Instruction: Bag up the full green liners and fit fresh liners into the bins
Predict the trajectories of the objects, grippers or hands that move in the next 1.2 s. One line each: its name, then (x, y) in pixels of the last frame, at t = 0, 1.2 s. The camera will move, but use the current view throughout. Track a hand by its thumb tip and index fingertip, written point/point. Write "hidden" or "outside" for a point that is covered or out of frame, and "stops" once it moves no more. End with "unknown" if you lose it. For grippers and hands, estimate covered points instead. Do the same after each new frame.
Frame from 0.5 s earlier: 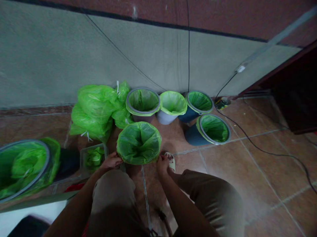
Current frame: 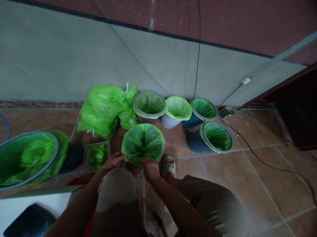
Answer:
left hand: (126, 156)/(125, 154) (122, 147)/(120, 145)
right hand: (143, 164)/(143, 166) (138, 153)/(136, 152)

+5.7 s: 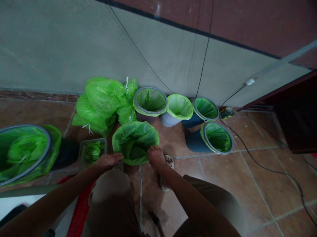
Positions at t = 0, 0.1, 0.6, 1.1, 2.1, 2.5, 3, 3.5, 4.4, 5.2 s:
small bin with green liner: (136, 143) (136, 143) (136, 143) (137, 141) (133, 138) (132, 138) (133, 137) (132, 139) stops
left hand: (120, 161)/(123, 159) (119, 161)/(123, 158) (120, 161)/(123, 159) (113, 149)/(120, 151) unknown
right hand: (150, 155)/(149, 155) (150, 152)/(149, 154) (134, 169)/(131, 165) (137, 166)/(134, 160) (142, 155)/(142, 154) (145, 146)/(143, 146) (135, 158)/(134, 158) (149, 162)/(146, 160) (148, 155)/(143, 151) (149, 150)/(146, 151)

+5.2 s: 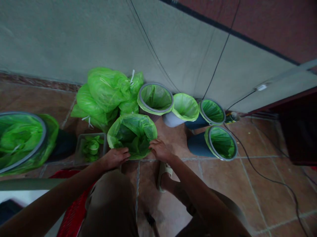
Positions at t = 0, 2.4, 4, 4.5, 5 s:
grey plastic bin ring: (156, 97) (156, 97) hidden hidden (132, 134)
left hand: (128, 159)/(129, 159) (131, 115)/(131, 117) (113, 131)/(109, 130) (125, 131)/(127, 125) (105, 122)/(108, 123)

